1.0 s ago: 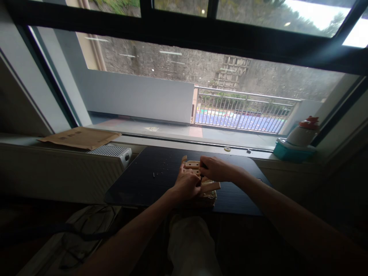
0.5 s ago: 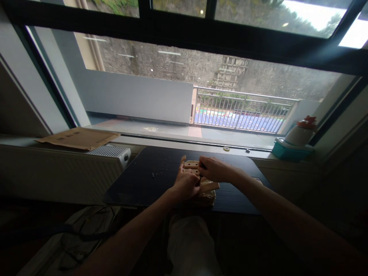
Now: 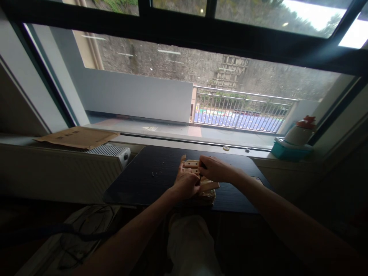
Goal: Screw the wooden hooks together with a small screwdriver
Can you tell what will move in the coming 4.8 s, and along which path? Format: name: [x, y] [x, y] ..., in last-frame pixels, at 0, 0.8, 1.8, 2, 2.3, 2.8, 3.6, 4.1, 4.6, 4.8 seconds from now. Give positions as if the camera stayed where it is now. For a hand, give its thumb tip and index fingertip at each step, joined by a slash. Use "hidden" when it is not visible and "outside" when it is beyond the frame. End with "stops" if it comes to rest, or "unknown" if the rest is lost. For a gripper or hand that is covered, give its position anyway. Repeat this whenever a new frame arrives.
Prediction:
left hand: [202, 185]/[198, 188] [195, 188]/[196, 189] [194, 189]/[196, 187] [182, 189]/[185, 179] [182, 191]/[184, 180] [203, 186]/[199, 188] stops

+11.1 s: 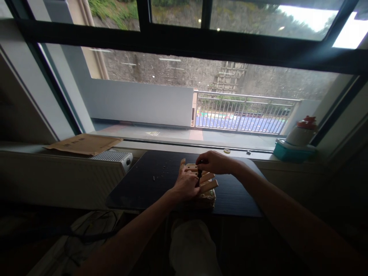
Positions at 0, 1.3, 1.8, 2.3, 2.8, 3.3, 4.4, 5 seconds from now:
left hand: [204, 185]/[198, 188] [203, 185]/[198, 189] [203, 186]/[197, 189] [204, 186]/[198, 189] [205, 186]/[197, 190] [205, 186]/[196, 191] [200, 192]/[196, 193] [201, 191]/[198, 190]

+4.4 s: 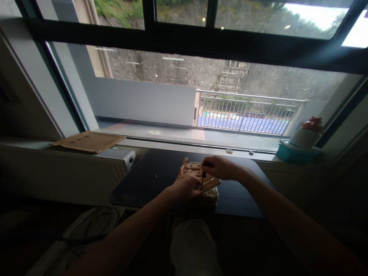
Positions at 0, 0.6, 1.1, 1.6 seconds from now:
small black screwdriver: [204, 175] [205, 176] [204, 174] [204, 162]
wooden hook rack assembly: [201, 182] [201, 182] [199, 182] [200, 173]
left hand: [203, 191]/[199, 191] [204, 190]/[201, 189] [192, 202]/[178, 179] [192, 184]/[184, 169]
right hand: [204, 169]/[203, 171] [205, 170]/[204, 172] [204, 171]/[204, 167] [201, 158]/[203, 157]

